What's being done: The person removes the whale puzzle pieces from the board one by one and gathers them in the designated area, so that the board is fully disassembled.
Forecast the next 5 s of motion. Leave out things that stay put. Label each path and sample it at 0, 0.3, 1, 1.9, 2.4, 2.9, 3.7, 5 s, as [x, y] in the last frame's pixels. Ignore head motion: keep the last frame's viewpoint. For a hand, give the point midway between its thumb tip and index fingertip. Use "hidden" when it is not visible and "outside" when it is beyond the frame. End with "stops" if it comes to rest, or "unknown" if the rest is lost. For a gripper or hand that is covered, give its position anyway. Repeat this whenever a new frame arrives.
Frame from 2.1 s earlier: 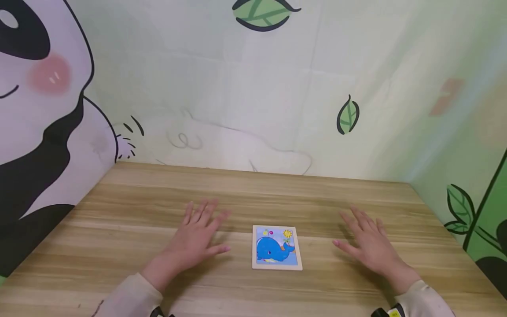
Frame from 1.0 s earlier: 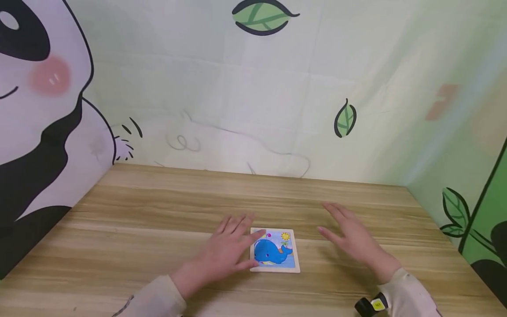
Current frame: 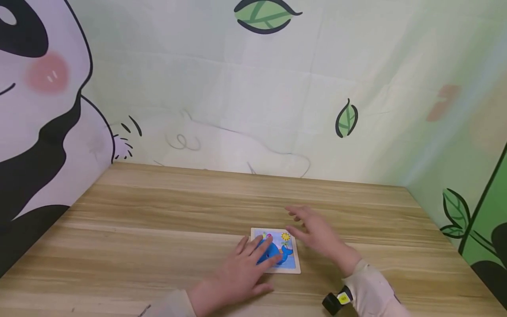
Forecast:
right hand: [280, 213] [271, 218] [262, 225] stops

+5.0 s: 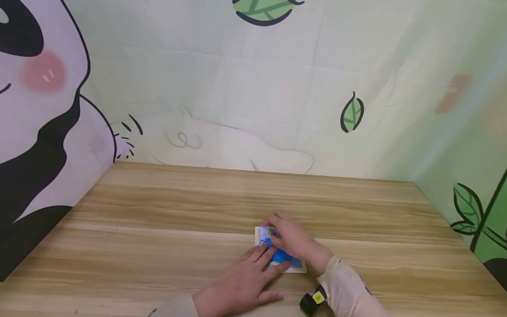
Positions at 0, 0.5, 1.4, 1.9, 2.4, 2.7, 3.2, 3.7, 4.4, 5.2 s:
light blue corner puzzle piece: [265, 233] [267, 233] [275, 226] [287, 219] [298, 221] [305, 223] [314, 228] [317, 234] stops
right hand: [263, 227] [262, 224] [270, 216] [282, 210] [292, 210] [299, 212] [305, 217] [308, 221] [307, 222] [309, 215]

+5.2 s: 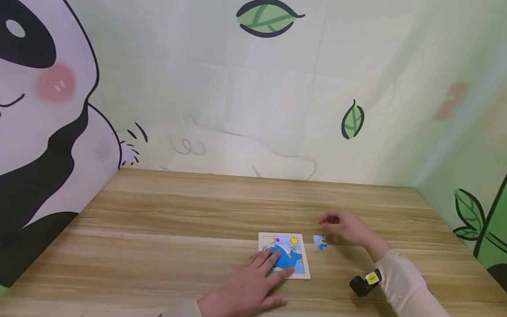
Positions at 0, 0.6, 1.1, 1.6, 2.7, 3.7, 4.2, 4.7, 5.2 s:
right hand: [311, 220] [310, 209] [295, 213] [286, 221] [272, 233] [274, 234] [274, 234] [276, 233] [277, 230]

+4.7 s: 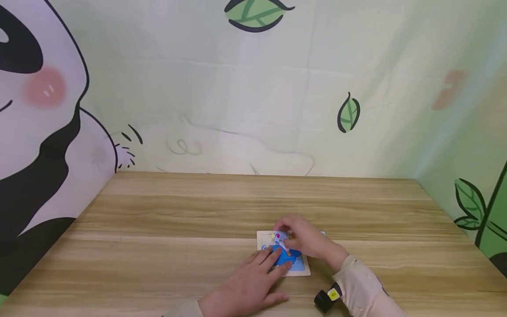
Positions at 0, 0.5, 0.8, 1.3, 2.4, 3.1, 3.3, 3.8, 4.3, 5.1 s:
puzzle piece with magenta spot: [281, 237] [282, 235] [283, 235] [284, 233] [297, 223] [314, 222] [319, 223] [329, 228] [334, 234] [337, 237]
right hand: [274, 231] [275, 228] [275, 228] [276, 224] [289, 214] [305, 212] [309, 213] [317, 216] [321, 220] [322, 224]

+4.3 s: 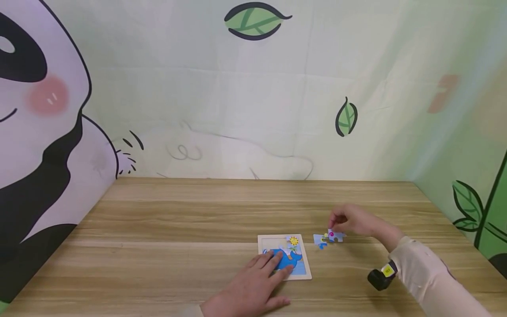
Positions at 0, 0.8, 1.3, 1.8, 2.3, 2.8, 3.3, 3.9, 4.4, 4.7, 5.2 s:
right hand: [322, 223] [322, 227] [321, 230] [320, 228] [315, 216] [304, 216] [291, 227] [287, 231] stops

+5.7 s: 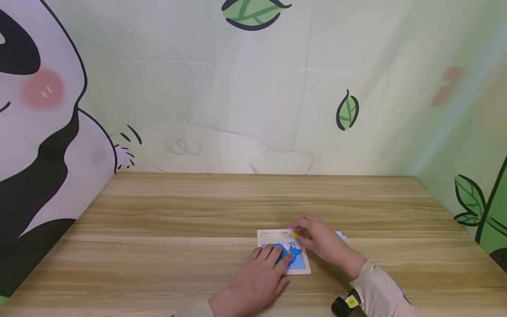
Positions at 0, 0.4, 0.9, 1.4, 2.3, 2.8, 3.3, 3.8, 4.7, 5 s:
puzzle piece with yellow sun: [295, 234] [295, 235] [297, 233] [307, 224] [327, 218] [339, 221] [348, 227] [352, 234] stops
right hand: [287, 228] [287, 227] [291, 223] [300, 214] [318, 207] [327, 211] [334, 216] [338, 222] stops

